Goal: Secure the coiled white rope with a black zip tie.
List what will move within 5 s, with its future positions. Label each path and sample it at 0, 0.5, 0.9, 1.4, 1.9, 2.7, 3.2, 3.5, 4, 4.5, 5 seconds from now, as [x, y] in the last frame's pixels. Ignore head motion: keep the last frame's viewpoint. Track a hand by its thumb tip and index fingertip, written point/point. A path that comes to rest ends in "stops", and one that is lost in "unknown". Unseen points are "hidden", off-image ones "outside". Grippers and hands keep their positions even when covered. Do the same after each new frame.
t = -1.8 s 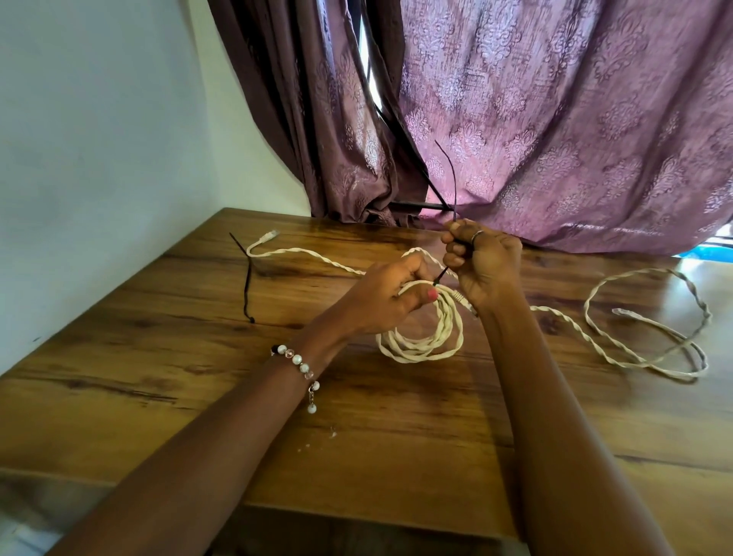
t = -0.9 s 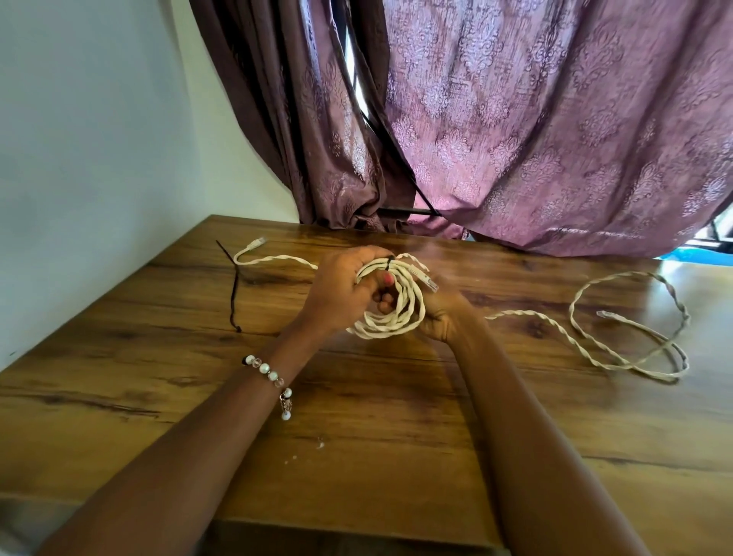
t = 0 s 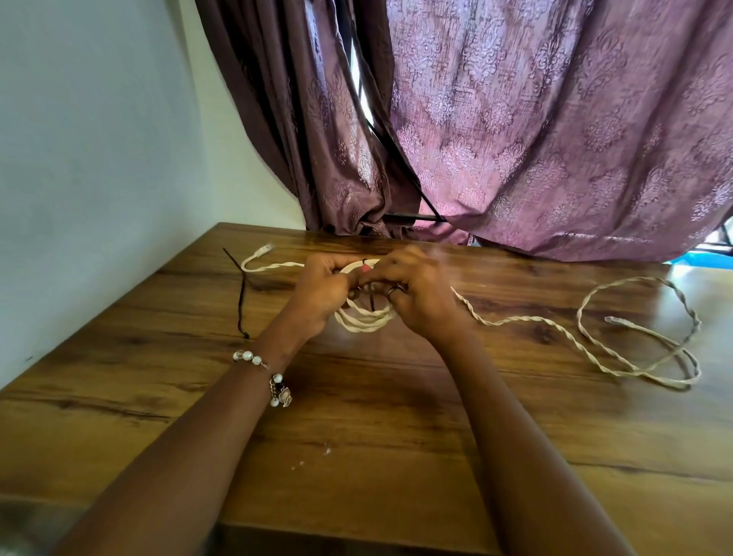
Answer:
coiled white rope: [365, 297] [386, 325] [395, 329] [403, 326] [396, 318] [367, 318] [371, 305] [384, 316] [387, 319] [396, 318] [403, 316]
black zip tie: [370, 289] [406, 271] [418, 276] [415, 293] [396, 285] [373, 312] [380, 276] [395, 276] [402, 286] [402, 287] [406, 284]
left hand: [371, 273]/[380, 268] [397, 308]/[397, 299] [410, 308]/[408, 298] [414, 309]/[421, 275] [394, 291]/[401, 269] [363, 298]/[373, 297] [377, 283]/[382, 276] [389, 297]/[396, 273] [400, 301]/[401, 279] [403, 295]/[400, 272] [405, 291]/[414, 260]
right hand: [377, 282]/[360, 275] [411, 255]/[407, 260] [424, 269]/[415, 272] [418, 300]/[403, 290] [423, 283]/[422, 295] [372, 307]/[358, 301] [388, 272]/[384, 274] [403, 257]/[403, 270] [411, 269]/[402, 277] [402, 297]/[394, 285] [408, 288]/[400, 304]

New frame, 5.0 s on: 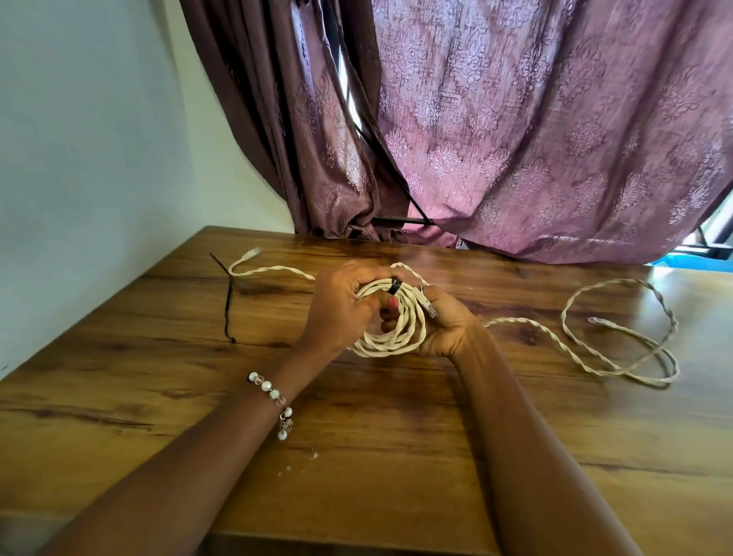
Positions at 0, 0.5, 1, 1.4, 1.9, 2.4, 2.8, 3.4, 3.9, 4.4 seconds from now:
coiled white rope: [391, 319] [390, 319] [366, 304] [351, 318] [361, 313] [361, 314] [360, 310] [360, 309] stops
black zip tie: [394, 287] [393, 287] [361, 279] [354, 285] [367, 281] [362, 281] [360, 277] [358, 275] [360, 273] [363, 272]
left hand: [393, 294]/[401, 263] [397, 299]/[397, 264] [372, 283]/[367, 264] [354, 305]/[359, 291] [368, 291]/[368, 270] [364, 287]/[360, 272] [363, 285]/[358, 268] [361, 282]/[354, 266] [363, 281]/[356, 262] [364, 279]/[359, 258]
right hand: [396, 291]/[387, 307] [380, 296]/[372, 307] [383, 272]/[385, 262] [355, 311]/[341, 303] [379, 274]/[374, 270] [377, 283]/[379, 272] [378, 286]/[375, 278] [380, 284]/[375, 283] [380, 273]/[375, 277] [381, 272]/[378, 272]

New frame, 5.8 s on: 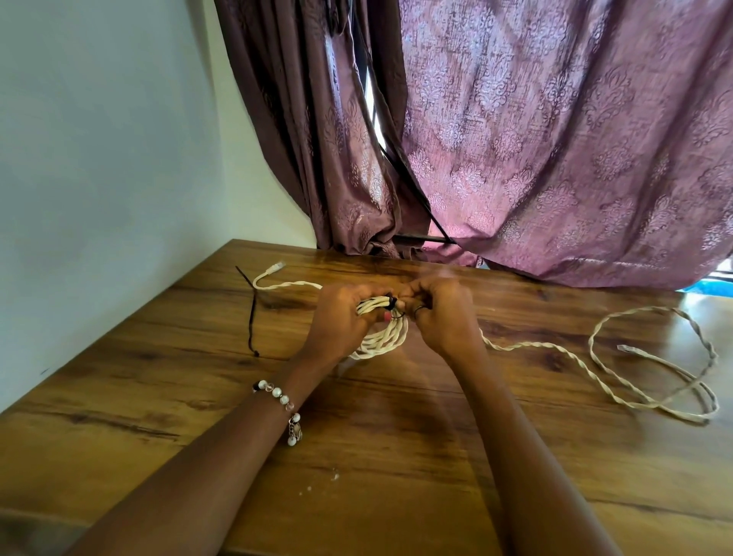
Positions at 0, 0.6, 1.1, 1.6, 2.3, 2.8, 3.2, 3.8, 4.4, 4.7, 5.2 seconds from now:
coiled white rope: [380, 328] [380, 323] [382, 329] [383, 333] [394, 334] [393, 338] [399, 330] [394, 333] [393, 322] stops
left hand: [391, 312]/[390, 285] [386, 301]/[380, 281] [393, 309]/[390, 287] [393, 313]/[392, 290] [387, 308]/[398, 288] [393, 311]/[402, 293] [389, 304]/[397, 285] [393, 300]/[399, 287] [380, 291]/[389, 280] stops
right hand: [410, 304]/[402, 301] [402, 298]/[397, 287] [414, 311]/[401, 307] [418, 304]/[405, 275] [422, 305]/[418, 280] [416, 307]/[404, 284] [422, 297]/[418, 278] [424, 305]/[417, 299] [407, 288]/[408, 271] [406, 294]/[403, 279] [409, 301]/[403, 289]

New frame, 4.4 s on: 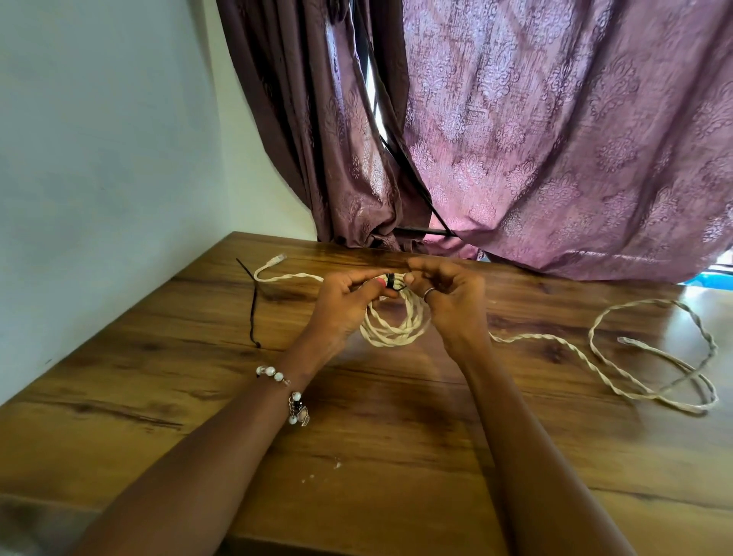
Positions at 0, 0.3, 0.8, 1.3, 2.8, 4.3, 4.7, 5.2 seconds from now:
right hand: [408, 279]/[409, 262] [407, 285]/[404, 270] [410, 292]/[404, 280] [409, 298]/[410, 283] [421, 289]/[422, 268] [413, 299]/[412, 296] [413, 295]/[418, 301] [402, 291]/[413, 297]

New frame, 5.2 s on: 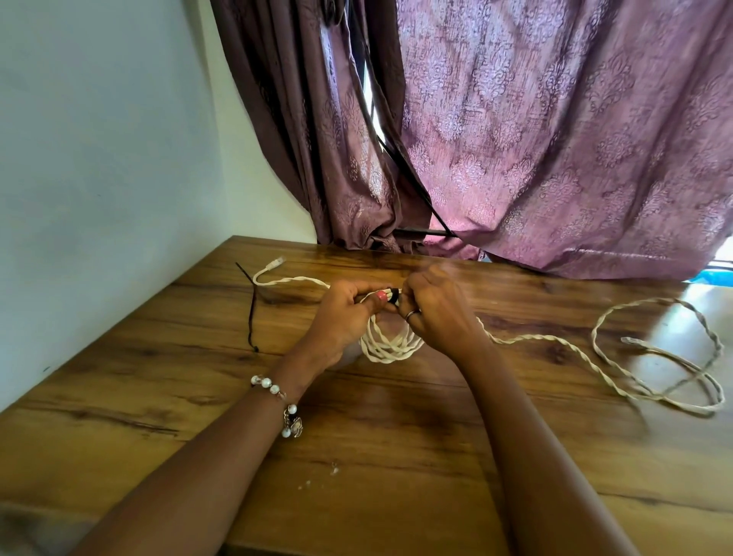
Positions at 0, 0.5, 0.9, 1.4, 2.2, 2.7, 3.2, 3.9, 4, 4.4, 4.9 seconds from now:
coiled white rope: [391, 328] [393, 326] [392, 326] [391, 313] [389, 314] [391, 318] [393, 318] [391, 316] [391, 316] [388, 319] [384, 318]
black zip tie: [394, 296] [394, 293] [393, 293] [387, 280] [392, 281] [389, 285] stops
left hand: [383, 296]/[391, 286] [382, 293]/[391, 285] [384, 293]/[393, 286] [378, 282]/[385, 274] [381, 286]/[387, 273] [377, 285]/[384, 272] [383, 284]/[391, 267] stops
right hand: [400, 293]/[411, 299] [408, 298]/[412, 303] [406, 289]/[410, 296] [401, 285]/[401, 283] [403, 286]/[408, 290] [403, 295]/[403, 297] [399, 284]/[402, 277] [408, 291]/[403, 284] stops

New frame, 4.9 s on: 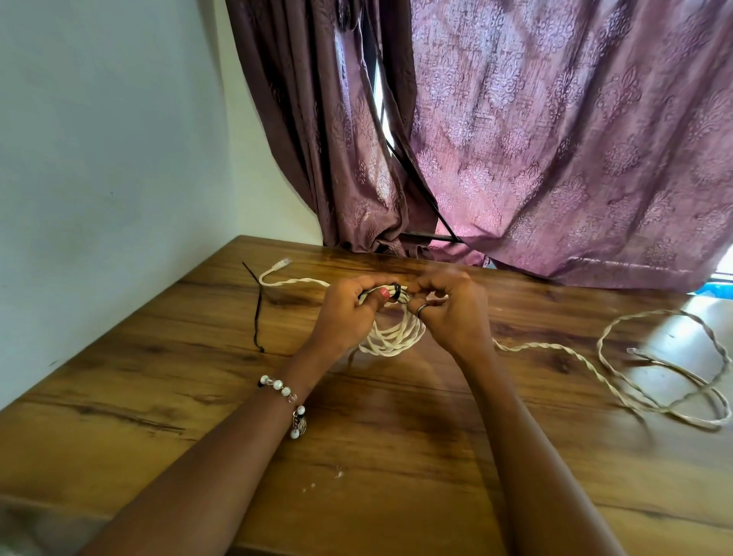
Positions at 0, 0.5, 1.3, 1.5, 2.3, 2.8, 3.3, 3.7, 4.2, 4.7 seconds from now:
right hand: [412, 304]/[409, 290] [411, 298]/[407, 284] [418, 298]/[414, 290] [414, 301]/[410, 292] [412, 307]/[407, 295] [421, 309]/[430, 280] [418, 303]/[428, 275] [416, 297]/[419, 276] [402, 293]/[396, 287] [412, 296]/[407, 297]

